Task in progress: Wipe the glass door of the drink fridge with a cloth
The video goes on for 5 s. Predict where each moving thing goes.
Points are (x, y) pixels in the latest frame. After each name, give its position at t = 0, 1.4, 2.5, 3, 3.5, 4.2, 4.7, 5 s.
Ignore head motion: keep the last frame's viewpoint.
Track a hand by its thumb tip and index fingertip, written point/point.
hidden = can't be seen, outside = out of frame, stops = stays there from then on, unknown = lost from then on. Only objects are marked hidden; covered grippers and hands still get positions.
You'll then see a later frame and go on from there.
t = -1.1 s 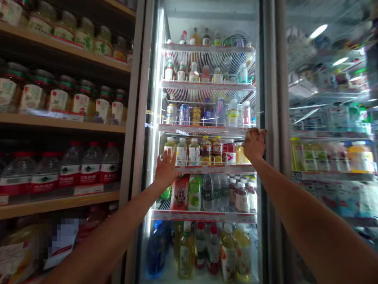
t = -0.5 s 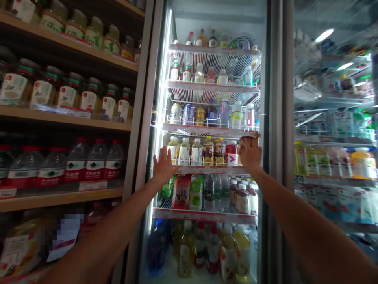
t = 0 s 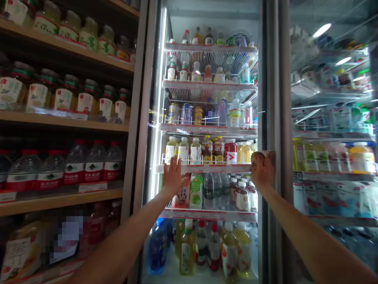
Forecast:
small whitish cloth: (263, 157) (244, 172) (235, 195) (248, 213) (226, 186) (231, 165) (209, 174) (218, 154)
right hand: (252, 163)/(254, 154) (240, 182)/(238, 171) (240, 204)/(231, 195) (255, 220)/(244, 209) (232, 192)/(225, 184) (229, 182)/(225, 169) (218, 184)/(209, 173) (214, 172)/(208, 160)

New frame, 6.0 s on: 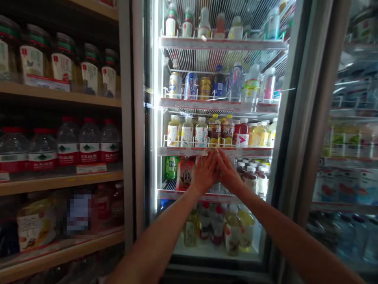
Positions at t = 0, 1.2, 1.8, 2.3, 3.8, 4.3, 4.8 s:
small whitish cloth: (216, 155) hidden (202, 95) (196, 101) (159, 117) (180, 132) (159, 132)
left hand: (218, 170)/(217, 155) (198, 111)/(199, 97) (200, 106)/(203, 92) (198, 112)/(200, 98) (174, 128)/(172, 114) (189, 145)/(190, 131) (176, 141)/(172, 126)
right hand: (217, 169)/(217, 155) (231, 115)/(239, 97) (235, 116)/(239, 101) (235, 117)/(239, 102) (232, 127)/(239, 110) (230, 135)/(236, 119) (231, 138)/(236, 122)

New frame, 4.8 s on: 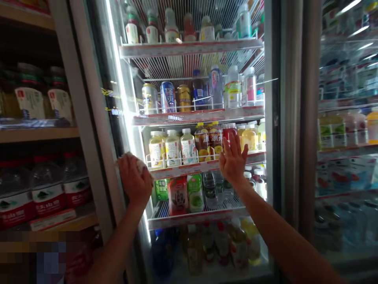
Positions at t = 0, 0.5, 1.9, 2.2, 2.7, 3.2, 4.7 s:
small whitish cloth: (133, 163) (136, 162) (136, 158) (192, 171) (182, 185) (184, 198) (165, 149)
left hand: (158, 168)/(150, 153) (156, 167)/(146, 153) (162, 163)/(152, 149) (193, 185)/(196, 171) (186, 200)/(192, 189) (185, 211)/(191, 202) (181, 159)/(176, 142)
right hand: (221, 153)/(224, 135) (222, 159)/(226, 143) (224, 161)/(226, 145) (226, 162)/(227, 146) (216, 178)/(216, 163) (216, 191)/(213, 177) (225, 166)/(226, 151)

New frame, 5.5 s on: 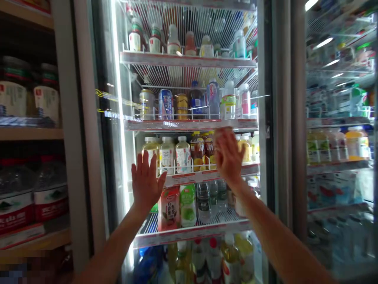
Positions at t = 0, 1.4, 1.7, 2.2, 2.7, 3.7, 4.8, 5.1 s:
small whitish cloth: (223, 135) (209, 149) (268, 152) (261, 165) (261, 181) (265, 207) (249, 188) (255, 185)
right hand: (219, 151)/(218, 139) (217, 162)/(212, 147) (253, 163)/(257, 149) (244, 178)/(249, 164) (243, 193)/(248, 179) (250, 218)/(256, 204) (239, 204)/(240, 190) (241, 199)/(243, 185)

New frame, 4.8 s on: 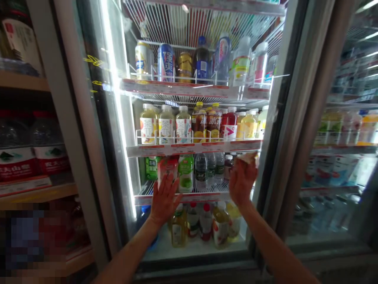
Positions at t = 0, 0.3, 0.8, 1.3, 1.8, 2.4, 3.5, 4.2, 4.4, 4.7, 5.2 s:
small whitish cloth: (247, 159) (254, 156) (270, 147) (261, 142) (264, 140) (247, 139) (209, 146) (251, 127) (254, 122) (276, 114) (282, 86)
left hand: (181, 192)/(179, 179) (178, 189)/(176, 175) (176, 175)/(171, 161) (174, 177)/(170, 162) (175, 176)/(170, 162) (174, 175)/(171, 162) (166, 163)/(158, 147) (164, 165)/(158, 149) (164, 165)/(159, 150) (159, 156)/(153, 138) (147, 96)/(133, 76)
right hand: (235, 173)/(238, 160) (238, 169)/(242, 156) (250, 159)/(256, 146) (241, 156)/(247, 142) (246, 153)/(251, 138) (236, 154)/(238, 139) (214, 160)/(209, 146) (239, 143)/(245, 127) (243, 138)/(246, 122) (256, 128)/(264, 113) (262, 101)/(269, 84)

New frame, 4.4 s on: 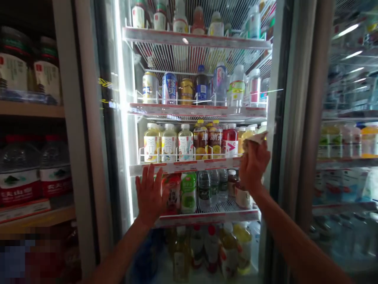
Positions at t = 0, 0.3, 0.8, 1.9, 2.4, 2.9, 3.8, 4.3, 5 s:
small whitish cloth: (255, 140) (275, 133) (277, 107) (198, 76) (183, 69) (170, 74) (190, 87) (170, 85) (182, 77)
left hand: (168, 185)/(163, 171) (162, 176)/(157, 159) (153, 120)/(141, 103) (140, 91)/(125, 76) (149, 94)/(140, 72) (172, 83)/(171, 63) (192, 97)/(193, 78) (175, 96)/(173, 78) (185, 88)/(184, 71)
right hand: (246, 156)/(247, 140) (258, 146)/(264, 131) (260, 121)/(266, 106) (208, 94)/(197, 79) (180, 89)/(177, 66) (225, 87)/(231, 69) (225, 91)/(229, 73) (225, 91)/(230, 76) (226, 92)/(229, 77)

